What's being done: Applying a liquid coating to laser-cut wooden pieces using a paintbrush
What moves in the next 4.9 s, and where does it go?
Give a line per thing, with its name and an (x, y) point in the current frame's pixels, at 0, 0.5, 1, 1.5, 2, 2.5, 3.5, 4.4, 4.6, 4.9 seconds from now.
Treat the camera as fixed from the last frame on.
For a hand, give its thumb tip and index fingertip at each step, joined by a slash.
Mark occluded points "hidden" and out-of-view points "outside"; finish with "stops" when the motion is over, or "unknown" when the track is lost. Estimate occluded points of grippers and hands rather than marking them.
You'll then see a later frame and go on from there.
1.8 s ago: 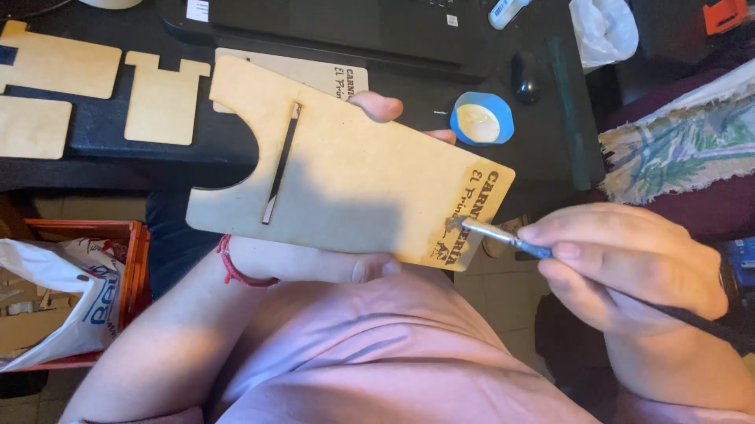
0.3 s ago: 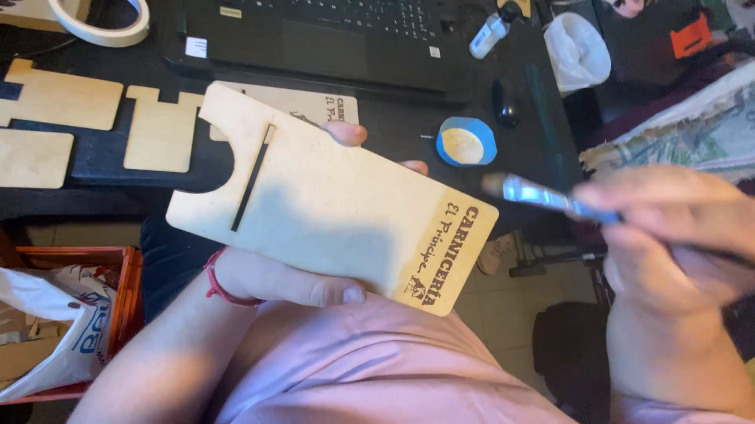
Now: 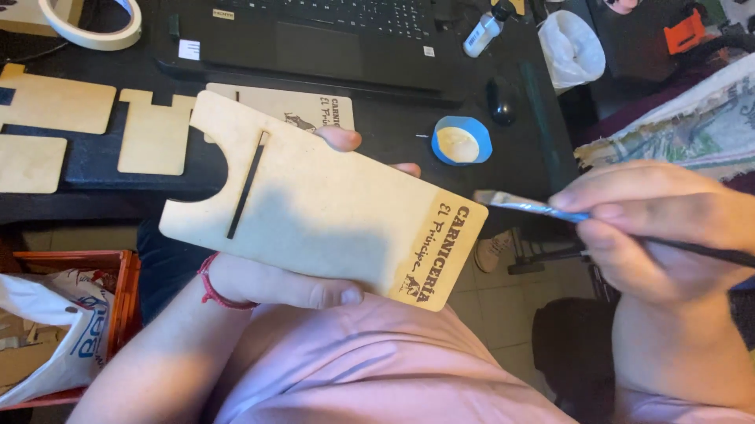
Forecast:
engraved wooden panel with slot: (323, 200) (322, 201) (324, 203) (319, 196) (314, 197) (300, 200) (303, 195) (305, 207) (305, 205) (310, 212)
black-handled paintbrush: (637, 230) (658, 254) (678, 277) (600, 353) (580, 330) (617, 250) (622, 258) (580, 318) (590, 232) (633, 180)
left hand: (340, 298)/(352, 149) (341, 300)/(352, 147) (340, 302)/(355, 150) (324, 298)/(334, 152) (329, 298)/(346, 148) (325, 304)/(343, 147) (349, 304)/(359, 147) (332, 300)/(345, 138) (329, 302)/(347, 141) (342, 304)/(340, 152)
right hand: (585, 222)/(608, 216) (609, 251)/(622, 238) (633, 285)/(637, 269) (529, 352)/(541, 339) (547, 339)/(512, 316) (577, 259)/(551, 242) (590, 256)/(574, 208) (529, 325)/(523, 307) (555, 233)/(535, 216) (626, 191)/(600, 155)

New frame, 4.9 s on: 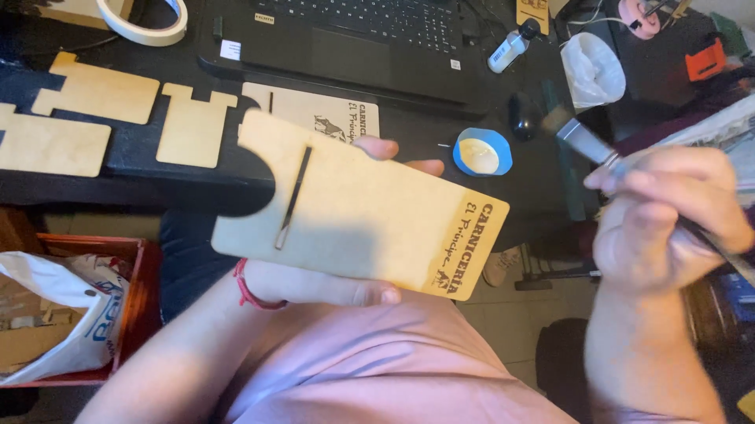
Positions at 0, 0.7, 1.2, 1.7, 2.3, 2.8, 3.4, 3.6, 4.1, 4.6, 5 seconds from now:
engraved wooden panel with slot: (360, 210) (405, 257) (355, 242) (316, 252) (348, 243) (357, 239) (355, 254) (353, 257) (342, 242) (341, 241) (334, 238)
black-handled paintbrush: (663, 203) (527, 217) (647, 163) (557, 150) (612, 169) (558, 277) (560, 262) (574, 222) (561, 325) (545, 273) (536, 294)
left hand: (382, 298)/(392, 156) (379, 327)/(411, 196) (348, 314)/(337, 185) outside/(273, 304) (335, 296)/(281, 181) (340, 306)/(296, 172) (322, 320)/(297, 183) (323, 325)/(296, 191) (314, 309)/(276, 169) (319, 313)/(276, 171) (315, 306)/(268, 168)
right hand: (657, 212)/(630, 178) (454, 215)/(500, 209) (636, 152)/(590, 126) (534, 151)/(527, 154) (578, 153)/(575, 166) (502, 259)/(502, 252) (525, 268)/(520, 253) (544, 221)/(546, 211) (520, 333)/(512, 314) (509, 270)/(507, 265) (497, 298)/(495, 284)

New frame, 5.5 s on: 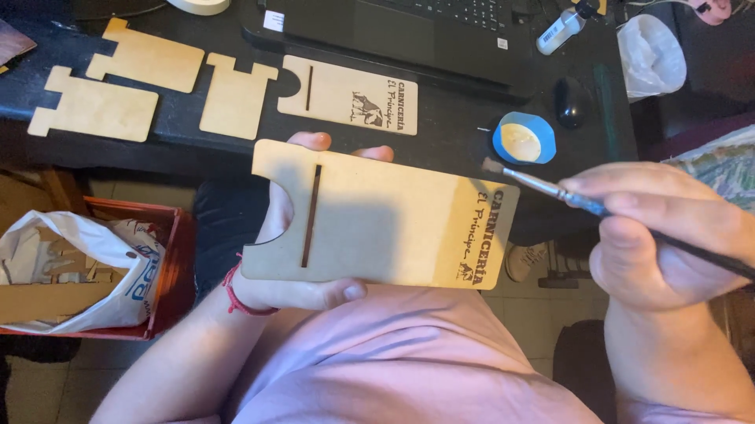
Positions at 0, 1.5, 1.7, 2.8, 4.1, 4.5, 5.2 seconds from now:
engraved wooden panel with slot: (381, 221) (378, 221) (376, 218) (372, 221) (376, 222) (373, 227) (369, 233)
black-handled paintbrush: (643, 227) (628, 222) (587, 275) (572, 341) (588, 269) (615, 246) (605, 238)
left hand: (353, 291)/(326, 148) (349, 290)/(314, 144) (352, 287)/(314, 141) (355, 293)/(320, 151) (347, 296)/(323, 146) (341, 300)/(321, 149) (339, 306)/(318, 154)
right hand: (617, 224)/(629, 205) (612, 216)/(589, 213) (557, 273)/(547, 264) (502, 335)/(508, 311) (529, 268)/(553, 265) (562, 249)/(567, 223) (557, 237)/(559, 214)

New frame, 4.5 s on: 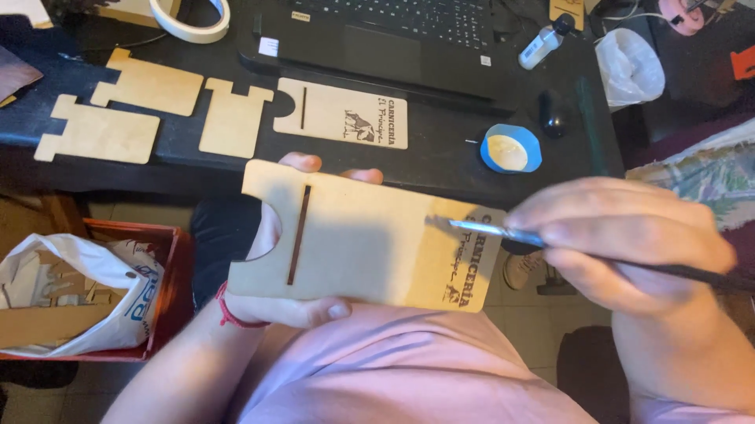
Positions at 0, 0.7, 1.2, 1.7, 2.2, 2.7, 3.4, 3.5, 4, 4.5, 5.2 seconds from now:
engraved wooden panel with slot: (366, 239) (362, 245) (394, 267) (431, 270) (436, 268) (436, 266) (378, 237) (377, 234) (376, 249) (368, 236) (365, 237)
black-handled paintbrush: (590, 251) (579, 243) (646, 238) (627, 251) (647, 212) (646, 195) (612, 285) (606, 298) (569, 287) (506, 340) (558, 275)
left hand: (338, 309)/(316, 169) (336, 314)/(313, 174) (353, 334)/(339, 286) (403, 396)/(415, 336) (409, 395)/(417, 341) (441, 388)/(448, 387) (361, 319)/(300, 175) (358, 312)/(297, 172) (356, 325)/(305, 186) (362, 310)/(300, 176) (347, 312)/(295, 173)
right hand: (542, 255)/(546, 231) (536, 244)/(538, 223) (627, 244)/(608, 222) (611, 253)/(594, 230) (633, 207)/(613, 203) (622, 186)/(606, 190) (589, 283)/(582, 262) (569, 298)/(558, 274) (511, 278)/(521, 257) (469, 333)/(475, 315) (512, 272)/(513, 251)

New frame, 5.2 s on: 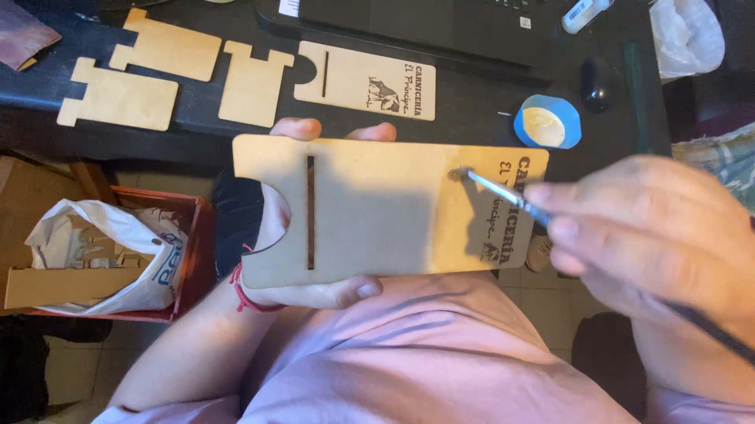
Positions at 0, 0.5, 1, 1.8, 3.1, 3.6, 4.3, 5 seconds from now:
engraved wooden panel with slot: (389, 210) (383, 203) (381, 209) (371, 211) (371, 223) (376, 239) (377, 236) (378, 202)
black-handled paintbrush: (608, 259) (630, 317) (655, 263) (633, 301) (605, 282) (662, 196) (669, 171) (711, 318)
left hand: (368, 289)/(314, 136) (357, 280)/(307, 120) (343, 289)/(309, 126) (339, 287)/(303, 122) (343, 305)/(321, 133) (336, 318)/(335, 157) (339, 320)/(338, 153) (351, 275)/(319, 122)
right hand: (551, 253)/(556, 230) (574, 325)/(558, 298) (638, 272)/(600, 258) (581, 317)/(566, 292) (543, 266)/(547, 245) (622, 202)/(615, 183) (638, 172)/(609, 167) (709, 257)/(694, 269)

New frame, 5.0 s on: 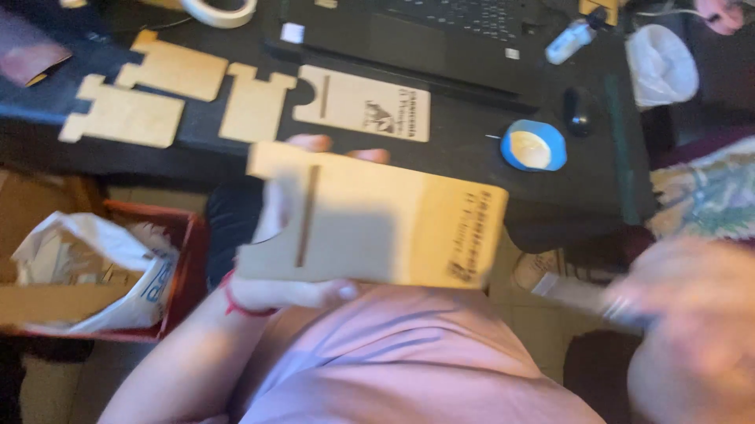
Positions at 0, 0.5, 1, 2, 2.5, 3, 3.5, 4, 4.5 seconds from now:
engraved wooden panel with slot: (373, 221) (317, 226) (333, 229) (432, 219) (433, 235) (424, 226) stops
black-handled paintbrush: (684, 330) (610, 147) (604, 152) (592, 260) (605, 265) (606, 305) (603, 316) (584, 319) (594, 323)
left hand: (347, 292)/(318, 148) (263, 352)/(240, 225) (281, 423)/(246, 295) (403, 284)/(367, 162) (398, 303)/(369, 178) (389, 294)/(356, 165) (389, 298)/(355, 168) stops
right hand: (679, 273)/(667, 284) (585, 145)/(582, 145) (573, 148)/(573, 150) (536, 242)/(534, 239) (557, 262)/(559, 262) (556, 305)/(554, 299) (557, 315)/(557, 305) (543, 317)/(540, 313) (548, 329)/(546, 319)

